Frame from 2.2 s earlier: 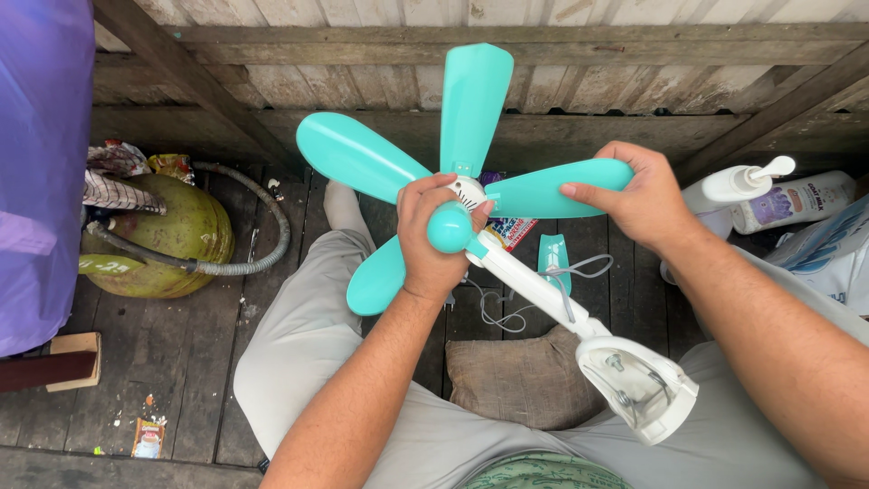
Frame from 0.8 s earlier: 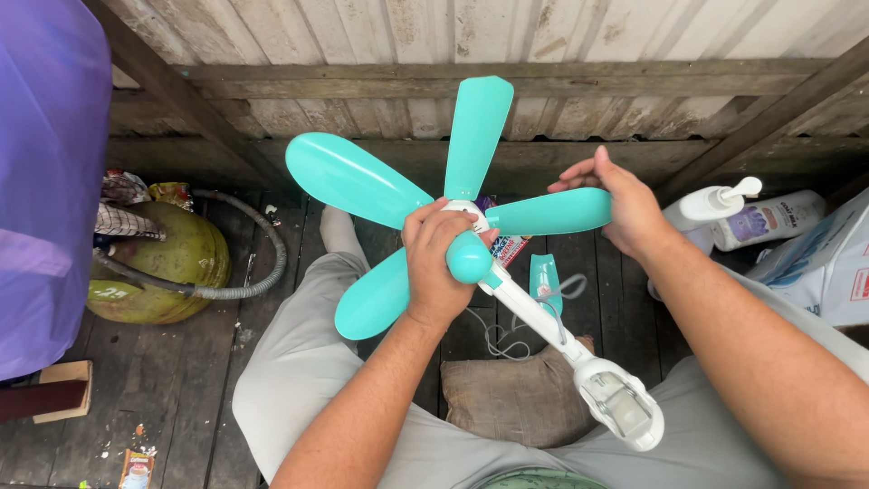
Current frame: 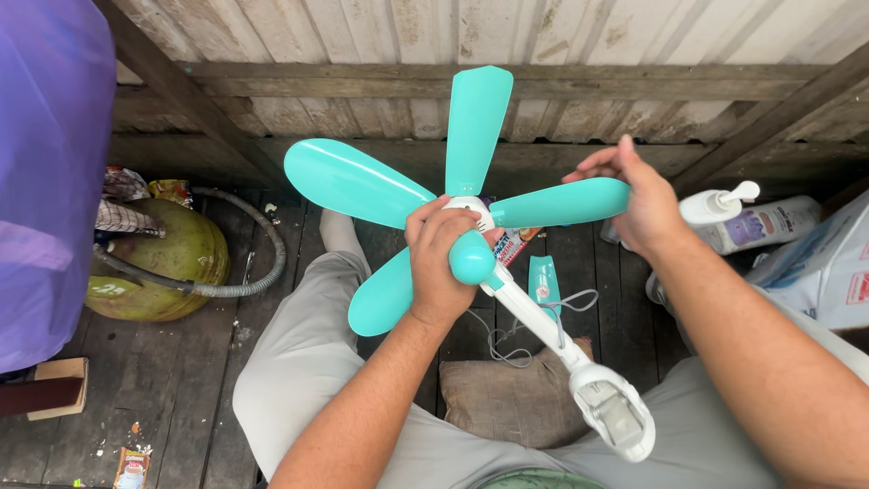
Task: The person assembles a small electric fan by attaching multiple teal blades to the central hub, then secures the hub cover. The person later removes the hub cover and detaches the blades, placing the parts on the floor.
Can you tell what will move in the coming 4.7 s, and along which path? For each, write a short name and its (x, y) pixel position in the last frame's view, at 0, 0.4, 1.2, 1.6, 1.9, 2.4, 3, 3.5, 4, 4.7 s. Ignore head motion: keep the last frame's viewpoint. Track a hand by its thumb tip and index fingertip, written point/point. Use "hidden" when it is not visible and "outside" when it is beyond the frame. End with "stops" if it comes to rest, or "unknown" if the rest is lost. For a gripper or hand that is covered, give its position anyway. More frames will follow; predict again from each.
teal and white clip fan: (467, 235) (471, 235) (438, 216) (446, 216) (472, 223) (463, 259) (466, 246) (472, 243) (463, 233) (481, 252)
rounded teal fan blade: (559, 204) (565, 207) (532, 146) (523, 148) (532, 141) (489, 163) (394, 174) (392, 157) (378, 155) (405, 166)
rounded teal fan blade: (545, 287) (545, 287) (545, 287) (545, 287) (545, 287) (545, 287) (545, 287) (545, 287) (545, 287) (554, 248)
teal fan blade with broken tip: (477, 130) (482, 128) (403, 117) (408, 129) (432, 153) (394, 198) (384, 269) (391, 254) (383, 247) (393, 264)
left hand: (501, 238)/(477, 230) (502, 235)/(478, 225) (478, 215)/(437, 207) (478, 223)/(448, 205) (424, 246)/(463, 212) (457, 257)/(479, 240) (470, 256)/(469, 212) (487, 260)/(475, 214) (479, 250)/(463, 206) (485, 263)/(487, 223)
right hand: (630, 139)/(588, 168) (644, 131)/(597, 167) (565, 198)/(533, 217) (508, 261)/(491, 284) (511, 264)/(501, 286) (509, 300)/(515, 320) (512, 288)/(503, 312) (514, 304)/(495, 314) (549, 294)/(561, 266) (582, 280)/(577, 257)

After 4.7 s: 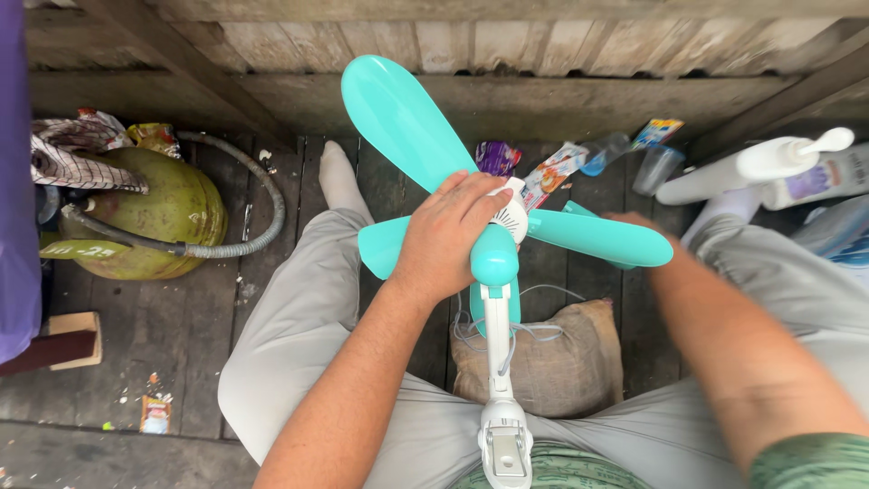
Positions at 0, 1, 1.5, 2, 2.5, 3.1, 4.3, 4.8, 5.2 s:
teal and white clip fan: (500, 228) (515, 248) (518, 248) (515, 250) (527, 251) (529, 253) (530, 259) (533, 258) (522, 253)
rounded teal fan blade: (403, 122) (457, 121) (459, 127) (467, 131) (482, 132) (489, 129) (505, 130) (505, 133) (477, 139)
rounded teal fan blade: (592, 224) hidden hidden (801, 343) (835, 319) hidden hidden hidden (786, 259)
teal fan blade with broken tip: (394, 246) (412, 236) (417, 239) (422, 239) (438, 240) (440, 236) (437, 232) (438, 236) (430, 248)
left hand: (504, 241)/(508, 194) (496, 306)/(540, 231) (522, 327)/(532, 251) (523, 290)/(526, 264) (538, 289)/(541, 270) (540, 292)/(544, 272) (543, 295)/(542, 279) (548, 294)/(545, 280) (533, 286)/(536, 271)
right hand: (608, 239)/(603, 213) (574, 291)/(549, 275) (576, 294)/(550, 277) (629, 209)/(601, 180) (618, 197)/(610, 171) (606, 206)/(600, 179) (594, 221)/(577, 199) (585, 224)/(571, 203) (610, 176)/(629, 128)

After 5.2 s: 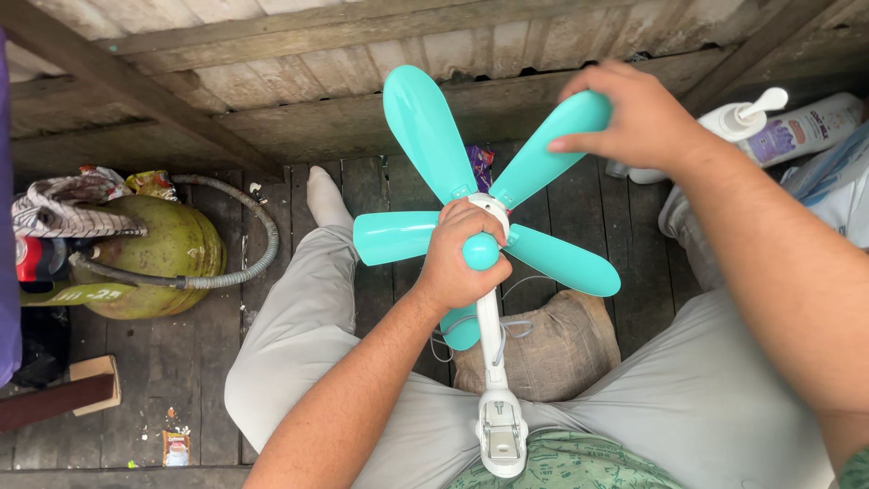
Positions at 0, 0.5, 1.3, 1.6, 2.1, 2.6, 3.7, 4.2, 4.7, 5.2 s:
rounded teal fan blade: (550, 151) (546, 155) (542, 161) (560, 153) (565, 160) (555, 170) (561, 158) (556, 161) (552, 169) (566, 160)
left hand: (498, 260)/(497, 245) (498, 263)/(495, 250) (503, 261)/(497, 250) (514, 264)/(505, 249) (515, 265)/(506, 251) (507, 263)/(500, 250) (512, 265)/(505, 248) (511, 265)/(502, 250) (504, 264)/(499, 248) (511, 268)/(505, 251)
right hand: (552, 152)/(564, 107) (554, 150)/(570, 128) (557, 147)/(558, 126) outside (618, 42)/(567, 87) (571, 98)/(549, 138) outside/(629, 24) (589, 69)/(559, 105) (580, 81)/(551, 113) outside/(646, 20)

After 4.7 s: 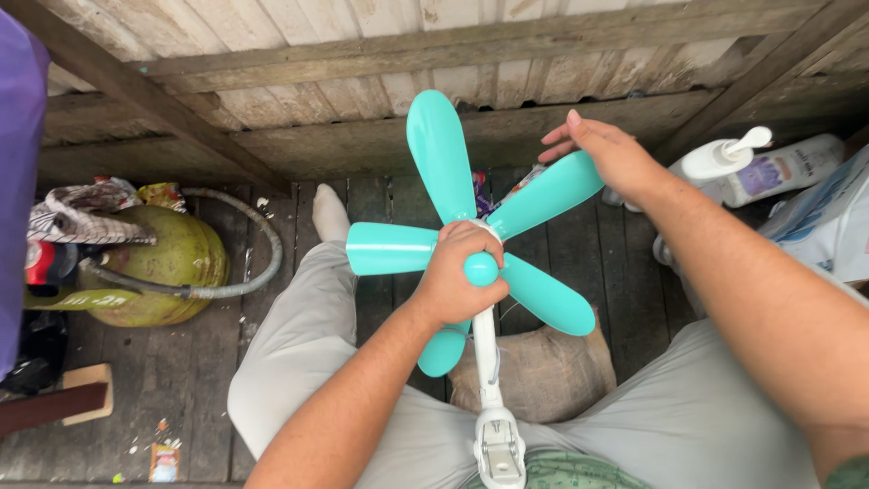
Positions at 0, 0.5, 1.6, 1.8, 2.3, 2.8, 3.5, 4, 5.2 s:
teal and white clip fan: (479, 250) (488, 251) (485, 249) (490, 248) (485, 245) (491, 250) (488, 230) (498, 220) (507, 236)
rounded teal fan blade: (440, 156) (446, 156) (426, 159) (433, 152) (448, 153) (456, 158) (431, 128) (426, 146) (481, 165)
rounded teal fan blade: (547, 194) (561, 186) (547, 166) (555, 167) (557, 180) (564, 183) (561, 142) (542, 122) (577, 154)
teal fan blade with broken tip: (395, 249) (403, 250) (396, 262) (397, 257) (393, 248) (402, 252) (389, 236) (414, 249) (432, 265)
left hand: (502, 282)/(497, 267) (509, 286)/(502, 269) (504, 279)/(500, 263) (510, 282)/(506, 262) (469, 218)/(457, 204) (464, 264)/(483, 219) (476, 247)/(488, 192) (472, 254)/(465, 215) (478, 274)/(471, 235)
right hand: (573, 116)/(547, 144) (685, 31)/(633, 65) (506, 270)/(470, 218) (495, 272)/(470, 208) (498, 278)/(471, 228) (512, 285)/(479, 254) (486, 285)/(481, 255) (517, 265)/(497, 242) (497, 272)/(488, 210)

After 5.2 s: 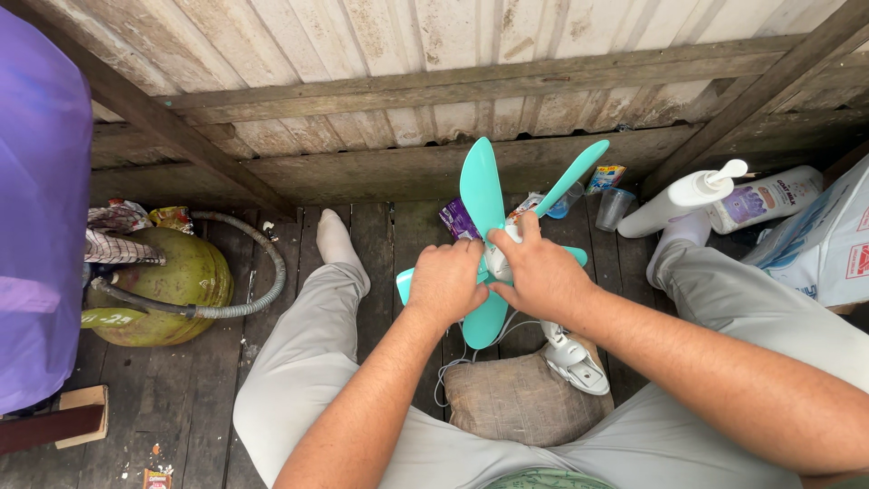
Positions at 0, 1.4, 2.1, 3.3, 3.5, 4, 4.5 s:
teal and white clip fan: (506, 254) (526, 256) (583, 225) (589, 226) (584, 226) (534, 259) (533, 299)
rounded teal fan blade: (482, 187) (554, 167) (634, 109) (629, 118) (605, 118) (510, 156) (471, 216)
rounded teal fan blade: (572, 178) (588, 208) (587, 162) (575, 147) (567, 148) (527, 183) (525, 218)
teal fan blade with broken tip: (434, 281) (461, 233) (458, 271) (472, 274) (480, 271) (469, 275) (469, 275)
left hand: (479, 291)/(473, 253) (471, 243)/(470, 205) (459, 250)/(456, 238) (473, 271)/(469, 252) (478, 264)/(479, 248) (482, 237)/(509, 213) (510, 289)/(505, 243)
right hand: (497, 289)/(489, 230) (522, 284)/(507, 229) (573, 258)/(560, 207) (595, 257)/(566, 210) (586, 258)/(555, 210) (548, 290)/(506, 231) (559, 330)/(506, 296)

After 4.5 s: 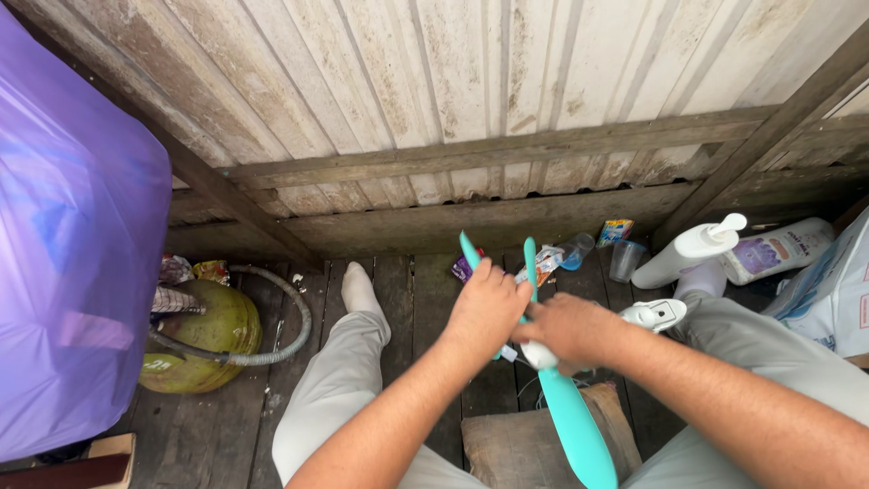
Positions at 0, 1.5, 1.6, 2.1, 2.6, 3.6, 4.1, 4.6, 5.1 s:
teal and white clip fan: (543, 345) (520, 277) (522, 283) (523, 310) stops
rounded teal fan blade: (482, 268) (422, 264) (424, 268) (443, 291) (452, 300) stops
rounded teal fan blade: (531, 269) (533, 175) (519, 176) (489, 222) stops
left hand: (521, 336)/(514, 292) (472, 277)/(468, 243) (469, 277)/(467, 246) (487, 309)/(488, 275) (503, 319)/(497, 286) (498, 317)/(493, 289) (482, 318)/(480, 288) stops
right hand: (570, 375)/(517, 342) (543, 306)/(514, 271) (542, 314)/(516, 279) (531, 287)/(509, 300) (528, 280)/(502, 309) (519, 285)/(510, 321) (524, 284)/(506, 313) stops

